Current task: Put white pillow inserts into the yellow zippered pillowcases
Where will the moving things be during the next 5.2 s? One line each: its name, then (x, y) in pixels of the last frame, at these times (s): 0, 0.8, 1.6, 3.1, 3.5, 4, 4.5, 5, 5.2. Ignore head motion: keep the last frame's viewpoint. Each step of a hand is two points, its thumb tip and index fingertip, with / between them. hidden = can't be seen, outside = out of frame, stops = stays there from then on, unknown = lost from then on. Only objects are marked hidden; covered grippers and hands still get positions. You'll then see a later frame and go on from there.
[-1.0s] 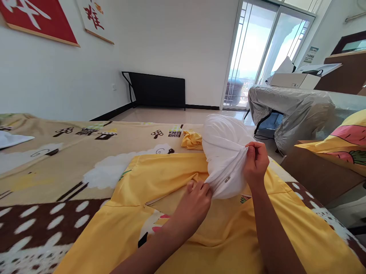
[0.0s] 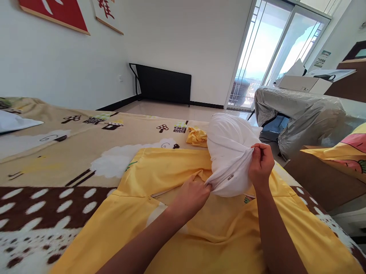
white pillow insert: (232, 152) (235, 154) (235, 155) (238, 151) (243, 151) (242, 151) (242, 150) (238, 151) (238, 151)
left hand: (199, 190)/(206, 193) (203, 202)/(213, 202) (202, 215)/(213, 216) (214, 184)/(212, 182) (225, 182)/(219, 186) (227, 189)/(225, 195) (228, 184)/(224, 183) (212, 186)/(211, 179) (220, 190)/(215, 180)
right hand: (256, 148)/(252, 149) (268, 146)/(263, 147) (262, 146)/(257, 148) (271, 145)/(265, 147) (279, 145)/(273, 147) (281, 146)/(276, 147) (283, 145)/(278, 148) (275, 145)/(271, 147) (273, 145)/(269, 147)

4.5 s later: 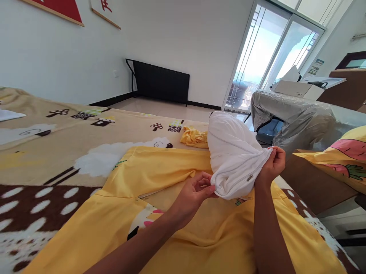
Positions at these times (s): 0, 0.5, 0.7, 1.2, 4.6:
white pillow insert: (234, 152) (230, 153) (230, 153) (215, 155) (251, 237)
yellow zippered pillowcase: (194, 225) (194, 225) (194, 225) (194, 225) (164, 255)
left hand: (218, 187)/(215, 186) (202, 188)/(202, 181) (210, 193)/(206, 182) (185, 193)/(193, 181) (182, 188)/(187, 183)
right hand: (275, 148)/(270, 151) (267, 148)/(263, 150) (265, 148)/(261, 150) (232, 153)/(229, 153) (173, 246)/(160, 233)

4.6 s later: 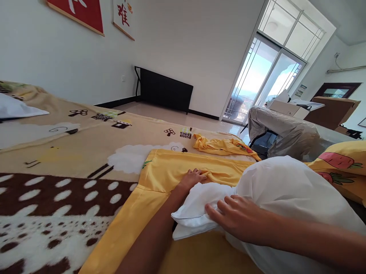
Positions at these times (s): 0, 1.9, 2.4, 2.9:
white pillow insert: (280, 205) hidden (277, 191) hidden
yellow zippered pillowcase: (192, 244) (205, 230) (204, 229) (211, 239)
left hand: (204, 185)/(207, 182) (205, 166)/(206, 168) (187, 168)/(190, 167) (193, 169)/(190, 167)

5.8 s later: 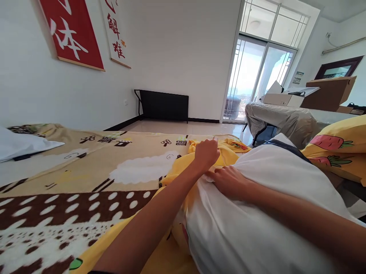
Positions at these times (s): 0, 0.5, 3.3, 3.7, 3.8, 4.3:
white pillow insert: (274, 213) hidden (252, 182) stops
yellow zippered pillowcase: (177, 213) (188, 207) (185, 187) (192, 186) (194, 186) (191, 186)
left hand: (214, 150)/(215, 145) (187, 168)/(189, 164) unknown

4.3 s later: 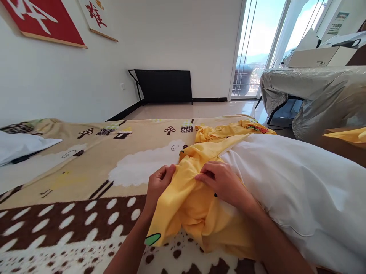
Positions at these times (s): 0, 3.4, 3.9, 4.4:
yellow zippered pillowcase: (203, 199) (196, 204) (196, 210) (194, 210)
left hand: (176, 167)/(175, 173) (163, 175)/(163, 179) (182, 187)/(184, 175) (182, 199)/(181, 194)
right hand: (196, 175)/(204, 181) (191, 186)/(196, 189) (184, 195)/(184, 192) (184, 196)/(182, 199)

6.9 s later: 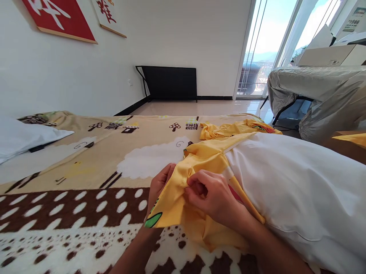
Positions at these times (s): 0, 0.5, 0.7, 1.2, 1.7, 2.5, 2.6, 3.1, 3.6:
right hand: (188, 192)/(191, 193) (195, 177)/(196, 179) (194, 178)/(195, 182) (193, 179)/(196, 184) (197, 174)/(197, 177) (196, 172)/(199, 177) (198, 170)/(200, 174) (194, 174)/(191, 172) (196, 174)/(192, 175)

